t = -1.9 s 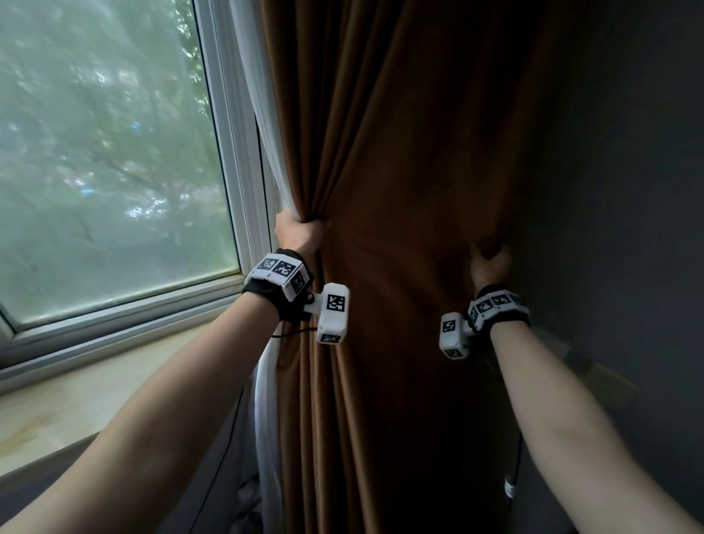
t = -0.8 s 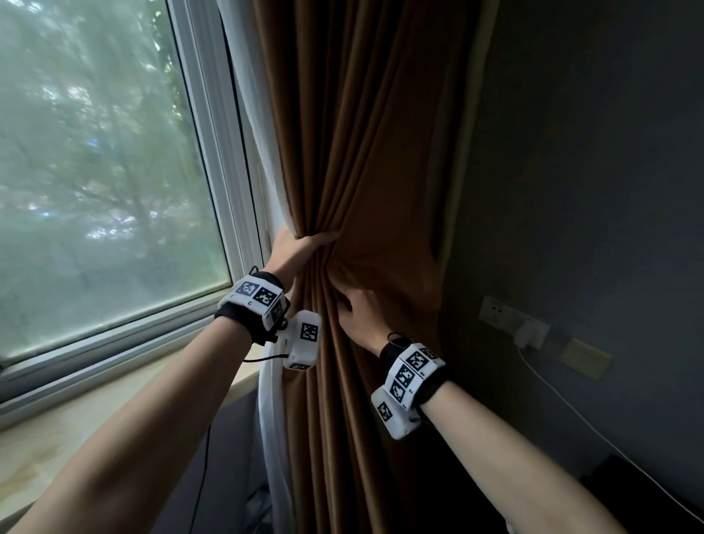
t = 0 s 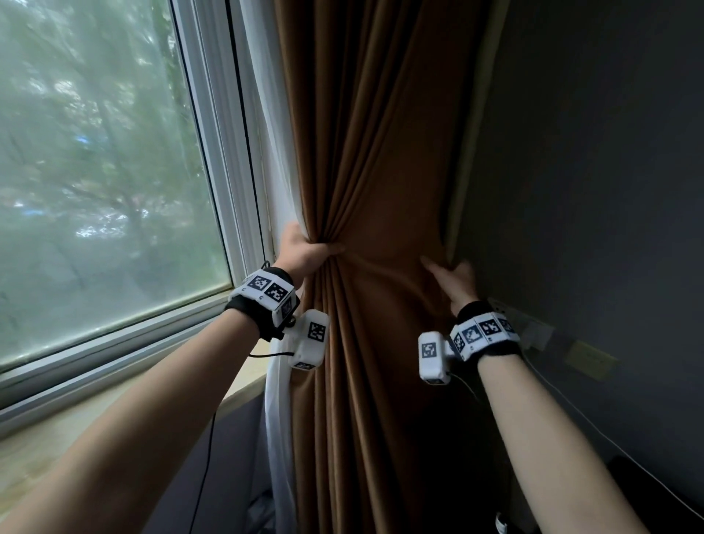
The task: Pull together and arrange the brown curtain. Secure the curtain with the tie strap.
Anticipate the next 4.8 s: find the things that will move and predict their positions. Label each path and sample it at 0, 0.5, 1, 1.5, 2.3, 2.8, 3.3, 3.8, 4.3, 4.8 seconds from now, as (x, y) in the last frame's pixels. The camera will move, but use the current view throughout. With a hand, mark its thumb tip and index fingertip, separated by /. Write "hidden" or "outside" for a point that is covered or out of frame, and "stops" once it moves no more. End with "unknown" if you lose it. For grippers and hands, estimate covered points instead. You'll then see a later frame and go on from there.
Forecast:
brown curtain with white sheer layer: (354, 244) (358, 251) (358, 252) (355, 249) (357, 253) (353, 253) (360, 256) (370, 249) (370, 245) (362, 247)
brown fabric tie strap: (396, 281) (389, 282) (389, 314) (384, 312) (377, 291) (374, 277) (401, 289) (398, 279) (387, 276) (381, 271)
left hand: (345, 245)/(329, 222) (355, 247)/(343, 226) (347, 252)/(345, 237) (354, 252)/(349, 227) (350, 257)/(350, 235) (356, 263)/(351, 240) (364, 260)/(358, 241) (365, 268)/(361, 232) (363, 264)/(356, 232) (360, 260)/(355, 225)
right hand: (421, 259)/(446, 265) (382, 289)/(390, 267) (338, 320)/(352, 266) (328, 328)/(343, 266) (353, 319)/(354, 298) (379, 287)/(395, 283) (444, 297)/(443, 301) (433, 254)/(444, 258) (409, 258)/(425, 255) (361, 273)/(409, 242)

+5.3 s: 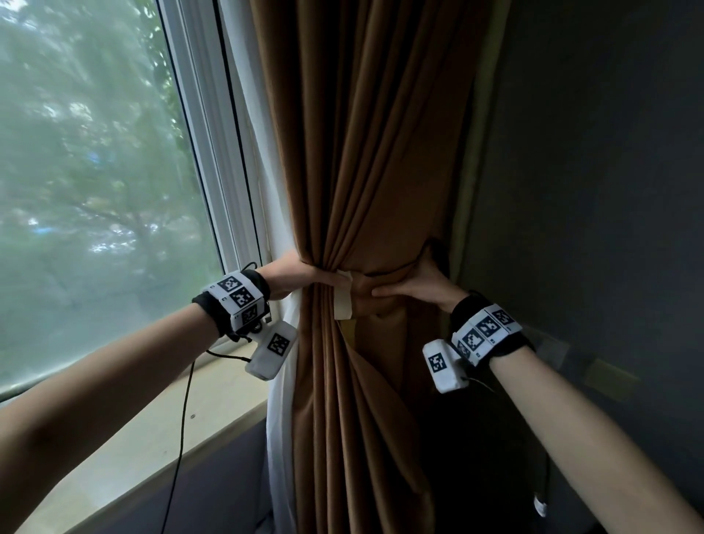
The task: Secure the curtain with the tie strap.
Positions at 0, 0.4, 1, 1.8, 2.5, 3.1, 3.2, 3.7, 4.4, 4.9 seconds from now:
brown curtain with white sheer layer: (354, 264) (354, 252) (370, 236) (391, 237) (394, 246) (395, 249) (395, 249) (393, 253) (380, 260) (372, 261)
brown fabric tie strap: (372, 293) (373, 295) (386, 289) (408, 287) (408, 285) (396, 286) (397, 287) (395, 289) (378, 292) (334, 293)
left hand: (347, 287)/(353, 250) (347, 290)/(361, 258) (361, 272)/(365, 233) (389, 273)/(397, 229) (387, 273)/(391, 233) (394, 278)/(391, 249) (394, 278)/(391, 249) (393, 279)/(389, 246) (375, 287)/(382, 262) (342, 298)/(346, 285)
right hand: (365, 291)/(409, 241) (388, 295)/(387, 262) (399, 295)/(391, 274) (420, 290)/(421, 267) (408, 280)/(437, 248) (404, 283)/(402, 267) (408, 289)/(408, 267) (401, 288)/(410, 278) (371, 294)/(377, 284) (340, 295)/(355, 284)

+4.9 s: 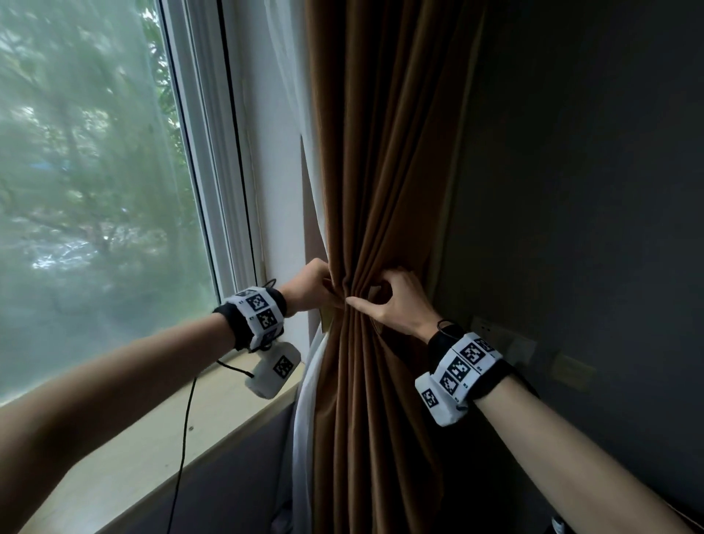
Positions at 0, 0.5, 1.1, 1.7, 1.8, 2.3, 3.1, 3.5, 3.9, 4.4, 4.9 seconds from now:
brown curtain with white sheer layer: (368, 270) (376, 270) (359, 251) (366, 259) (368, 258) (368, 263) (366, 250) stops
brown fabric tie strap: (339, 299) (340, 299) (312, 278) (340, 289) (345, 291) (354, 294) (363, 284) (344, 284) (337, 287) (351, 286) (361, 279)
left hand: (345, 305)/(348, 293) (348, 315)/(360, 286) (315, 281)/(318, 271) (347, 288)/(348, 274) (357, 289)/(355, 276) (365, 287)/(359, 280) (370, 278)/(365, 274) (340, 281)/(344, 273) (337, 287)/(337, 277) (354, 291)/(351, 275) (382, 301)/(368, 287)
right hand: (348, 301)/(359, 291) (346, 271)/(379, 273) (341, 261)/(361, 253) (371, 289)/(368, 285) (369, 296)/(370, 275) (374, 292)/(371, 288) (376, 291)/(371, 289) (361, 279)/(357, 281) (352, 273)/(363, 277) (357, 285)/(361, 279) (365, 281)/(371, 281)

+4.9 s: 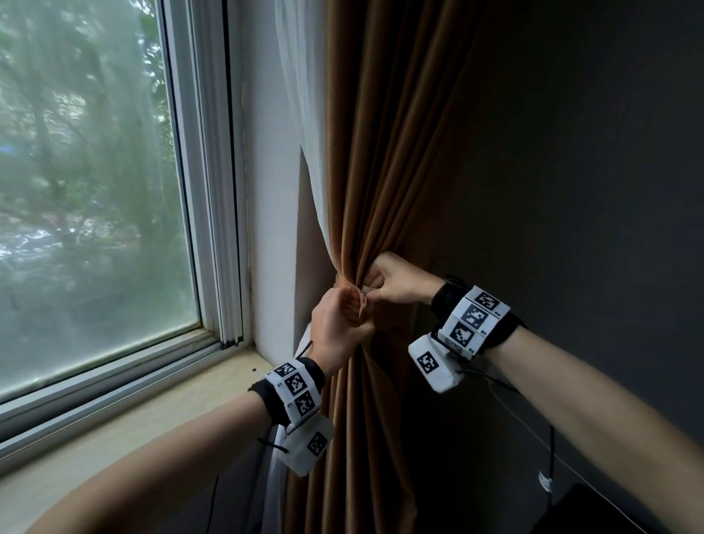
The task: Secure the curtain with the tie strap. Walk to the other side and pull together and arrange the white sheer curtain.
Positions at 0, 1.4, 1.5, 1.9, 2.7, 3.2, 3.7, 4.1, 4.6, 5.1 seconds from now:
brown fabric tie strap: (354, 293) (356, 294) (358, 294) (357, 290) (361, 287) (365, 299) (368, 301) (368, 298) (373, 303) (373, 309)
left hand: (375, 318)/(362, 302) (354, 300)/(354, 286) (356, 302)/(356, 287) (356, 312)/(361, 287) (374, 303)/(361, 296) (375, 326)/(367, 340) (367, 319)/(371, 322) (374, 318)/(372, 333) (379, 316)/(378, 328) (240, 392)/(230, 380)
right hand: (359, 295)/(365, 296) (362, 287)/(356, 286) (359, 288)/(355, 287) (364, 287)/(359, 284) (367, 291)/(365, 285) (375, 285)/(371, 277) (380, 285)/(373, 279) (375, 285)/(369, 283) (381, 288)/(382, 282) (297, 345)/(305, 334)

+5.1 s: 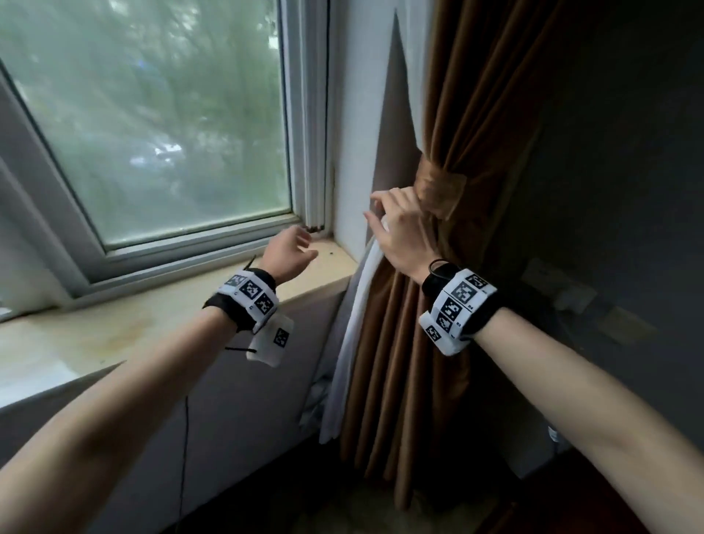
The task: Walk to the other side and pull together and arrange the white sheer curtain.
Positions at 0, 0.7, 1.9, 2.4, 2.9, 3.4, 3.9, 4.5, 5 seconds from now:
left hand: (317, 252)/(309, 244) outside unknown
right hand: (365, 212)/(373, 207) outside unknown

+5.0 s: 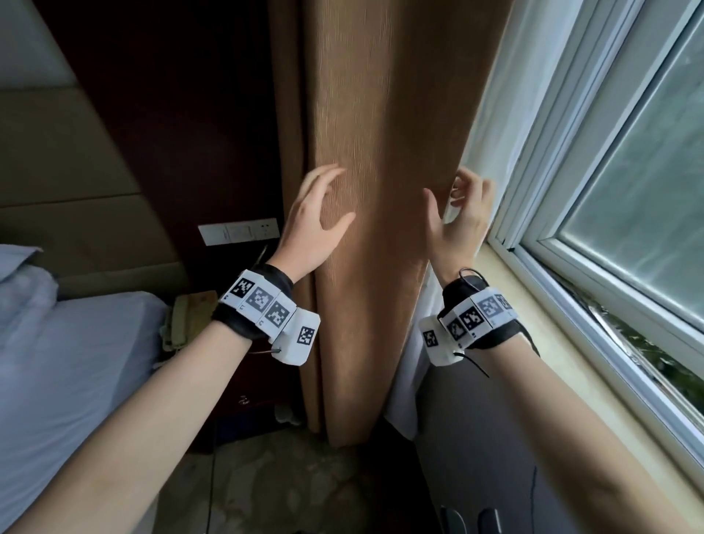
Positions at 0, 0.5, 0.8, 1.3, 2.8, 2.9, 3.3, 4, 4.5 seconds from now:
brown curtain: (374, 204) (348, 187) (349, 172) (357, 161) (322, 133) (320, 132) (308, 135) (287, 144) (272, 147)
white sheer curtain: (479, 182) (479, 182) (479, 182) (479, 182) (404, 132) (407, 136) (416, 137) (383, 136) (368, 134)
left hand: (352, 214)/(344, 171) (344, 170)/(323, 134) (354, 159)/(285, 69) (357, 140)/(332, 132) (337, 104)/(306, 101) (335, 105)/(304, 98) (327, 106)/(296, 102) (312, 114)/(302, 100) (299, 118)/(289, 97)
right hand: (433, 191)/(453, 175) (367, 214)/(357, 184) (353, 219)/(337, 214) (405, 189)/(416, 177) (323, 171)/(317, 154) (354, 162)/(352, 143) (421, 146)/(500, 129) (344, 167)/(338, 152) (290, 172)/(285, 164)

